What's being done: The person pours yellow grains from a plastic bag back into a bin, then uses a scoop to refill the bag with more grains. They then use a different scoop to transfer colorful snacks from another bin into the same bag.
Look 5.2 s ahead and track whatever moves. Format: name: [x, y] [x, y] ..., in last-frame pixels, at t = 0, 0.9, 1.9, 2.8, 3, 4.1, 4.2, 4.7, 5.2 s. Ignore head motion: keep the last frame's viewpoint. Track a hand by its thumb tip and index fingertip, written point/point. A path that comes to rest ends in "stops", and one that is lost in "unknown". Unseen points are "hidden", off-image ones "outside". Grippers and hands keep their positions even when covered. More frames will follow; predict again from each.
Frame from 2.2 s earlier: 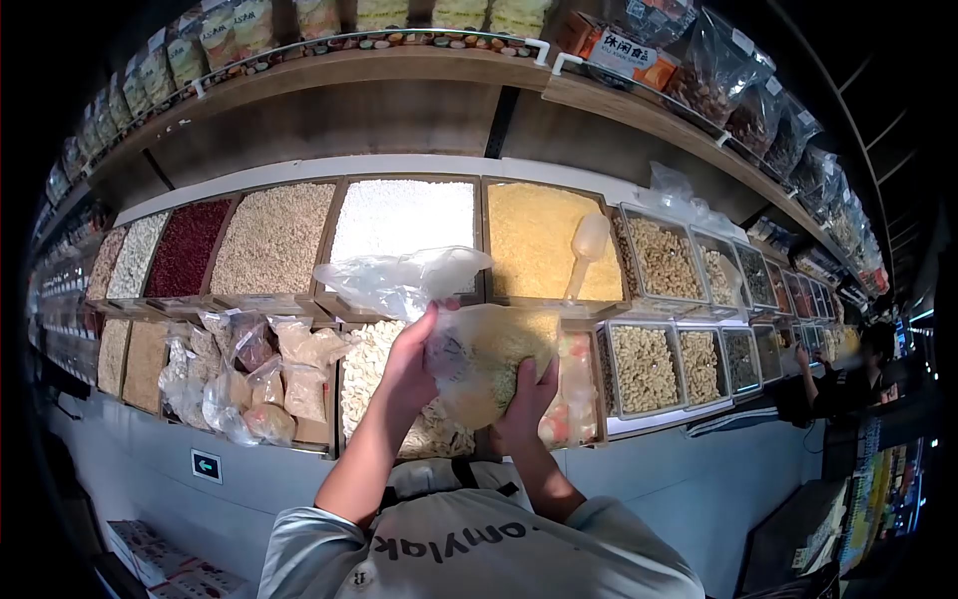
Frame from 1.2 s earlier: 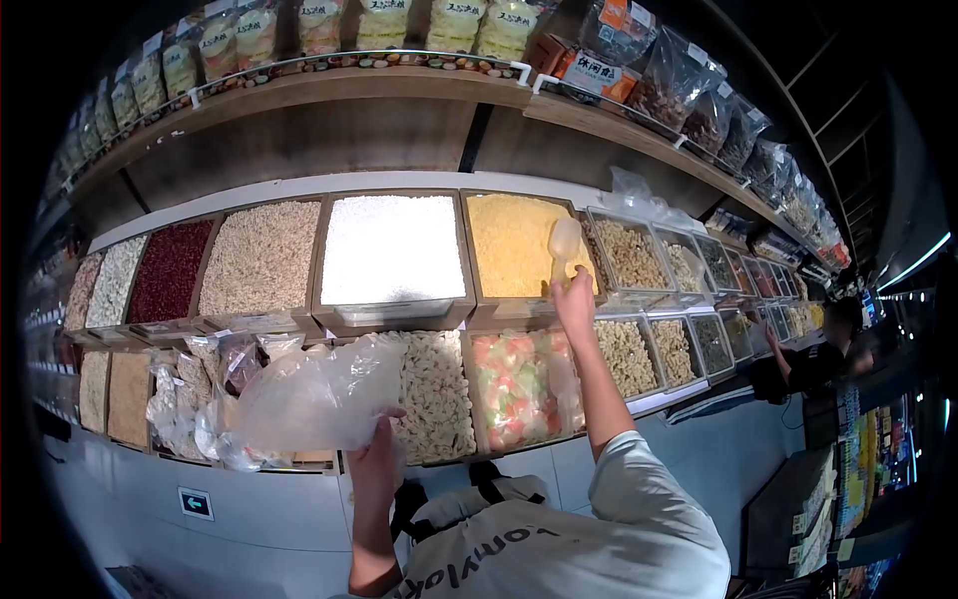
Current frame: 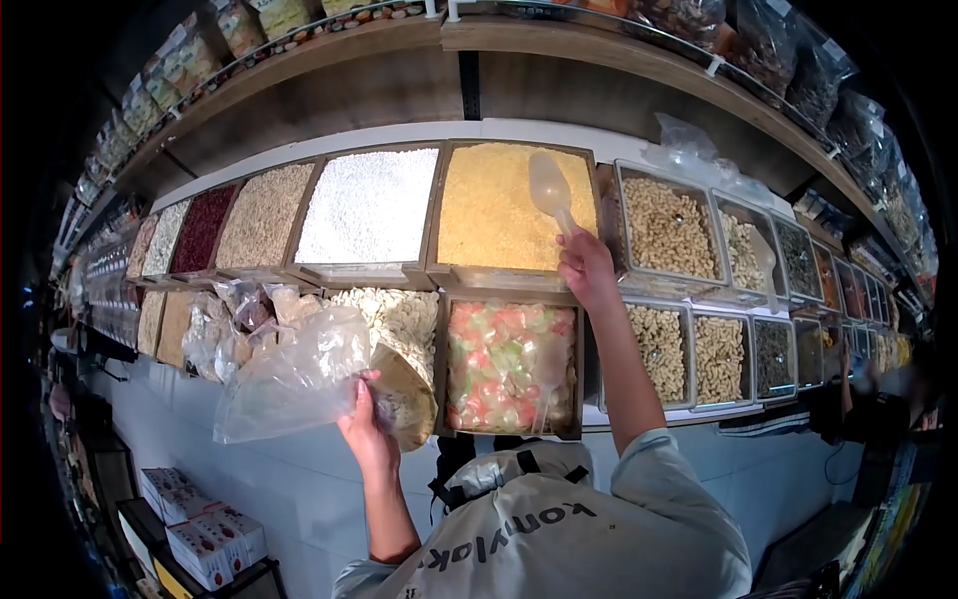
clear plastic bag: [322, 371] [334, 360] [603, 228] [585, 205] [582, 200] [585, 176] [585, 174] [589, 161] [577, 156]
translucent plastic scoop: [552, 192] [477, 358] [470, 362] stops
left hand: [359, 382]/[366, 372] [379, 366]/[384, 354] [621, 225]/[632, 222] [571, 253]/[582, 233] [570, 248]/[579, 223] [580, 223]/[584, 199] [587, 227]/[588, 202] [599, 233]/[598, 208] [589, 227]/[594, 205]
right hand: [573, 234]/[567, 223] [519, 391]/[524, 379] [667, 306]/[638, 281] [668, 209]/[640, 185] [669, 194]/[640, 173] [645, 127]/[613, 121] [645, 126]/[615, 120] [645, 107]/[614, 103] [633, 100]/[601, 96]

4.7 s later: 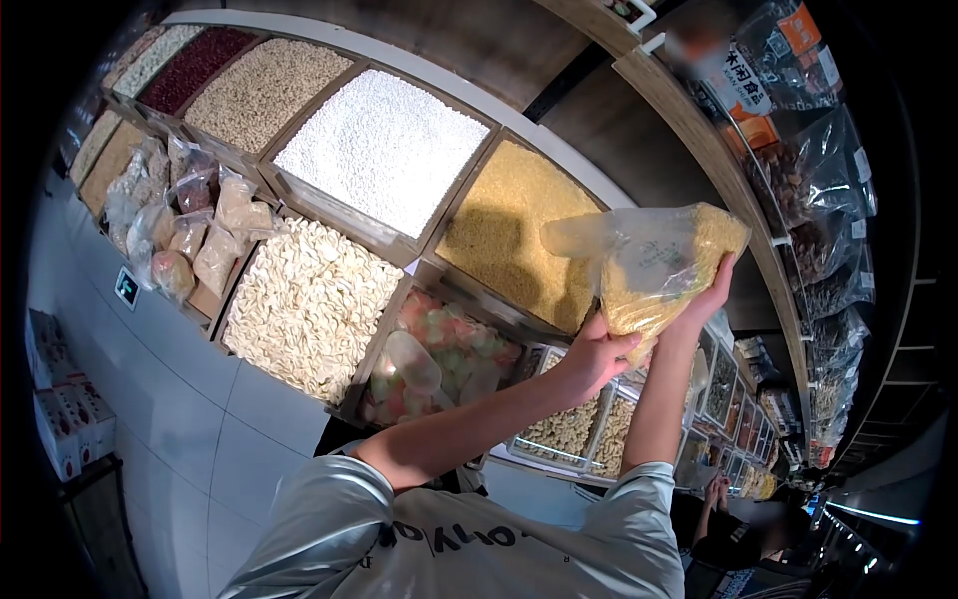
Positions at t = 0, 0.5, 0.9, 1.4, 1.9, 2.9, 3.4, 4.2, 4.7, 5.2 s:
clear plastic bag: [659, 264] [655, 254] [648, 255] [646, 254] [641, 253] [638, 252] [637, 253] [631, 253] [626, 248] [621, 247]
left hand: [637, 335]/[639, 306] [634, 328]/[640, 304] [630, 328]/[638, 307] [626, 330]/[633, 309] [622, 327]/[632, 306] [622, 326]/[633, 308] [621, 327]/[632, 309] [621, 324]/[634, 308] stops
right hand: [732, 256]/[707, 228] [730, 246]/[704, 217] [727, 245]/[702, 217] [731, 244]/[706, 217] [731, 239]/[711, 210] [724, 238]/[719, 210] [725, 238]/[720, 212] [722, 223]/[720, 198] [718, 208]/[706, 182] [706, 186]/[696, 165]

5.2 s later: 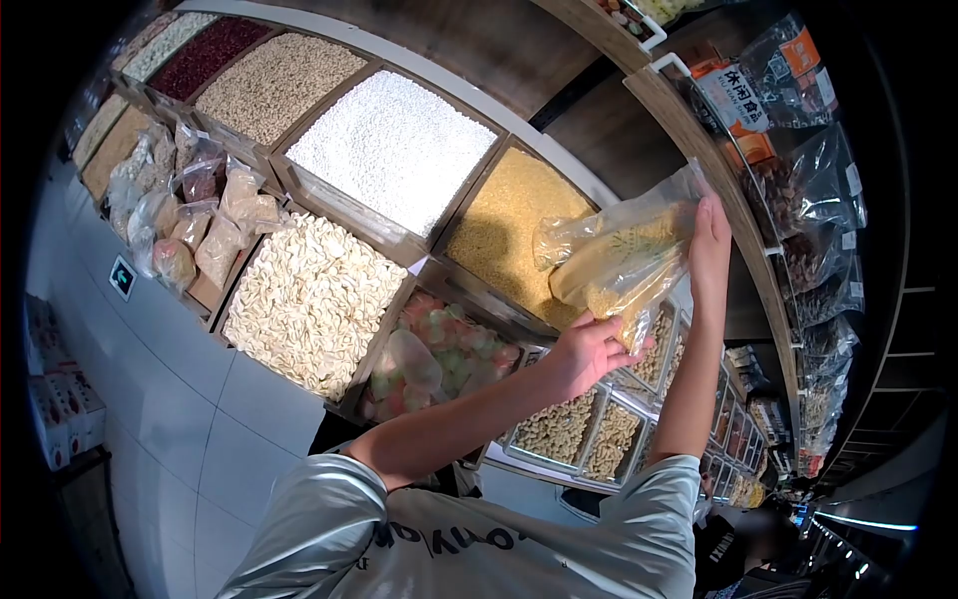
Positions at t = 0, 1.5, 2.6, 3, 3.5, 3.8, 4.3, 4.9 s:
clear plastic bag: [624, 252] [618, 234] [608, 245] [612, 270] [590, 240] [594, 220] [595, 197] [614, 169]
left hand: [620, 319]/[633, 307] [577, 254]/[572, 228] [535, 194]/[537, 188] [618, 246]/[612, 187] [588, 198]/[594, 193] [597, 172]/[603, 170] [601, 143]/[605, 141] [632, 120]/[625, 116]
right hand: [705, 198]/[697, 178] [674, 158]/[660, 154] [688, 181]/[673, 181] [657, 182]/[643, 184] [629, 303]/[636, 295] [599, 277]/[615, 278] [612, 267]/[625, 268] [621, 285]/[628, 277]

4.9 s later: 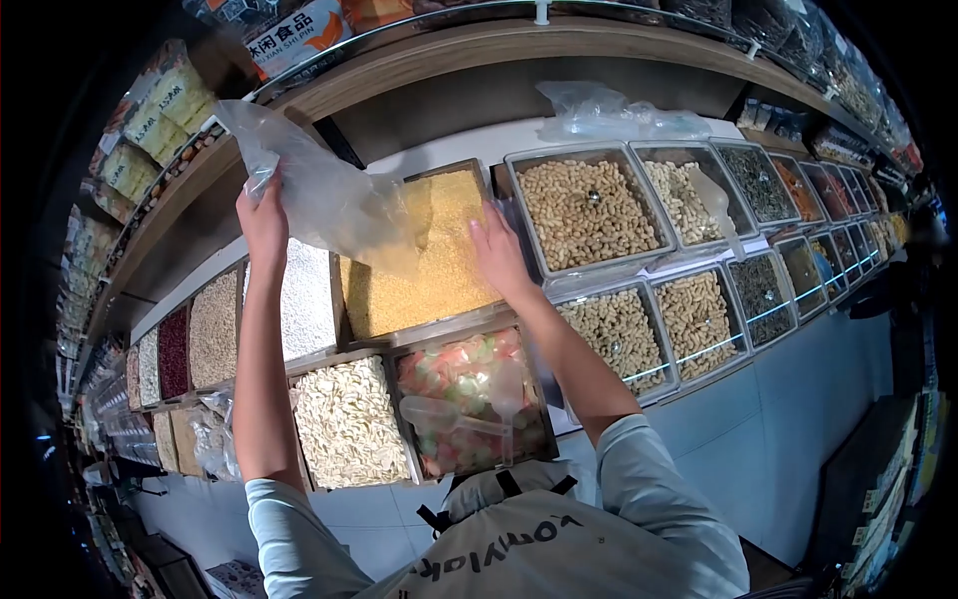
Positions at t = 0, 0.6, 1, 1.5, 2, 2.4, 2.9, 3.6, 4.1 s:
clear plastic bag: [325, 192] [299, 168] [287, 215] [292, 300] [273, 207] [288, 225] [293, 216] [290, 183] [293, 172]
left hand: [274, 170]/[281, 165] [259, 174]/[264, 158] [254, 230]/[248, 205] [257, 286]/[236, 258] [210, 244]/[178, 220] [185, 256]/[180, 242] [158, 224]/[193, 210] [208, 209]/[216, 206] [194, 211]/[216, 203]
right hand: [472, 224]/[486, 203] [492, 242]/[494, 220] [497, 405]/[499, 383] [475, 374]/[476, 334] [364, 111]/[366, 118] [404, 85]/[415, 98] [371, 44]/[385, 66] [389, 66]/[382, 70] [384, 38]/[392, 59]

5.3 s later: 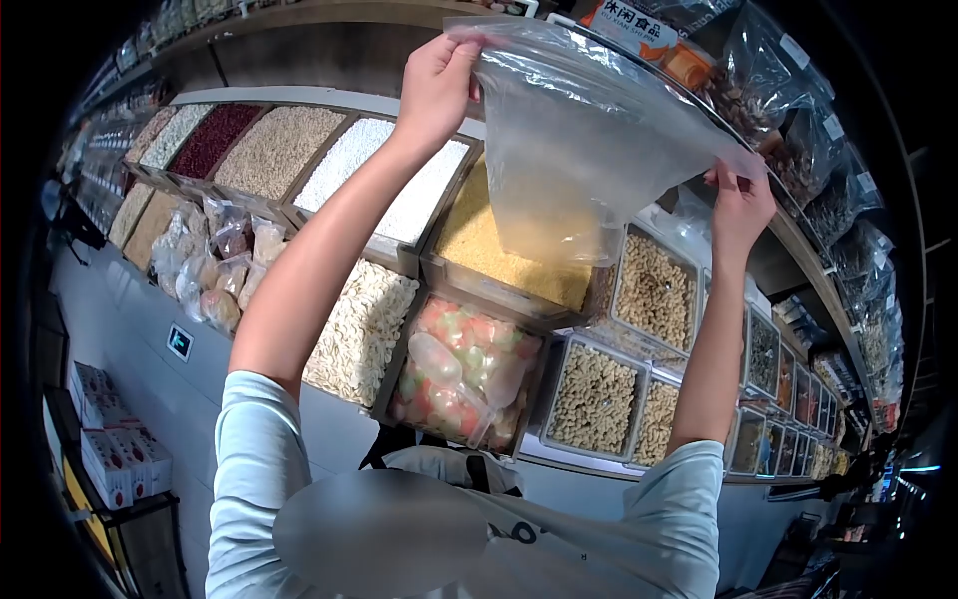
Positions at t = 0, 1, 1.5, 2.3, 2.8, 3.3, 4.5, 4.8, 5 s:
clear plastic bag: [581, 138] [452, 285] [390, 350] [363, 432] [365, 452] [426, 475] [482, 458] [505, 456] [501, 451]
left hand: [477, 40]/[502, 48] [410, 307]/[435, 304] [314, 386]/[304, 358] [288, 463]/[295, 460] [339, 497]/[344, 497] [350, 434]/[355, 442] [451, 449]/[437, 455] [455, 468]/[454, 458] [444, 451]/[445, 447]
right hand: [720, 160]/[722, 148] [558, 277]/[560, 246] [455, 364]/[454, 356] [386, 484]/[391, 478] [462, 448]/[457, 440] [501, 480]/[488, 466] [534, 457]/[531, 453] [572, 446]/[570, 440] [580, 446]/[579, 439]

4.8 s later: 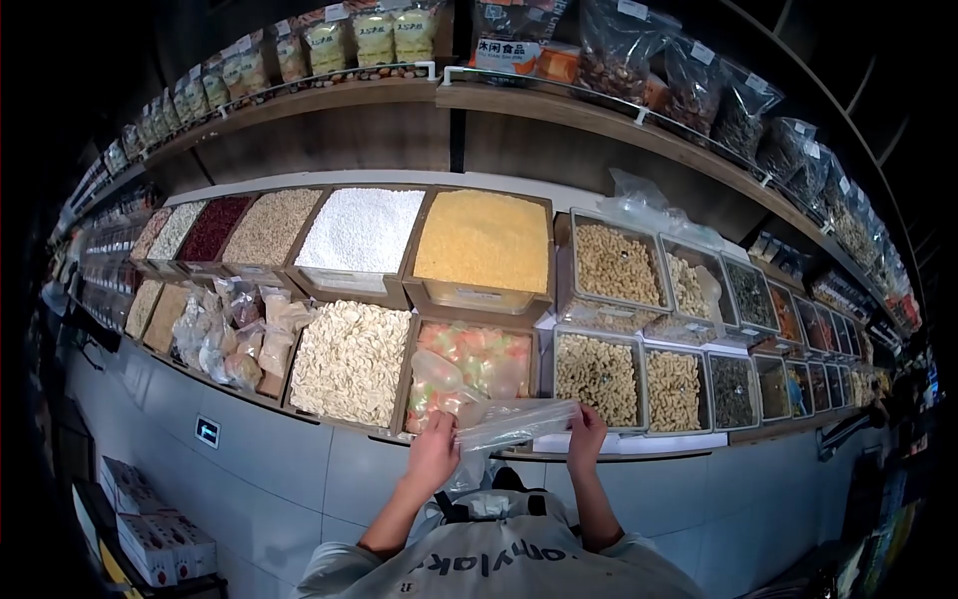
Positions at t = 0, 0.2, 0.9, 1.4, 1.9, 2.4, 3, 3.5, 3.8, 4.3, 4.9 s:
clear plastic bag: [506, 425] [502, 423] [501, 431] [501, 429] [499, 417] [497, 415] [497, 439] [495, 383] [525, 200] [536, 160] [423, 140]
left hand: [460, 440]/[456, 429] [450, 431]/[449, 425] [444, 423]/[446, 427] [458, 430]/[450, 423] [457, 433]/[449, 431] [430, 419]/[426, 408] [429, 439]/[435, 443] [426, 371]/[419, 380] [462, 218]/[440, 183] [390, 251]/[383, 233] [262, 225]/[269, 205]
right hand: [570, 408]/[567, 404] [577, 406]/[574, 400] [568, 413]/[562, 421] [566, 422]/[562, 415] [566, 420]/[562, 412] [561, 426]/[560, 419] [570, 415]/[565, 415] [563, 377]/[553, 358] [610, 207]/[598, 182] [566, 181]/[580, 166] [478, 197]/[477, 189]

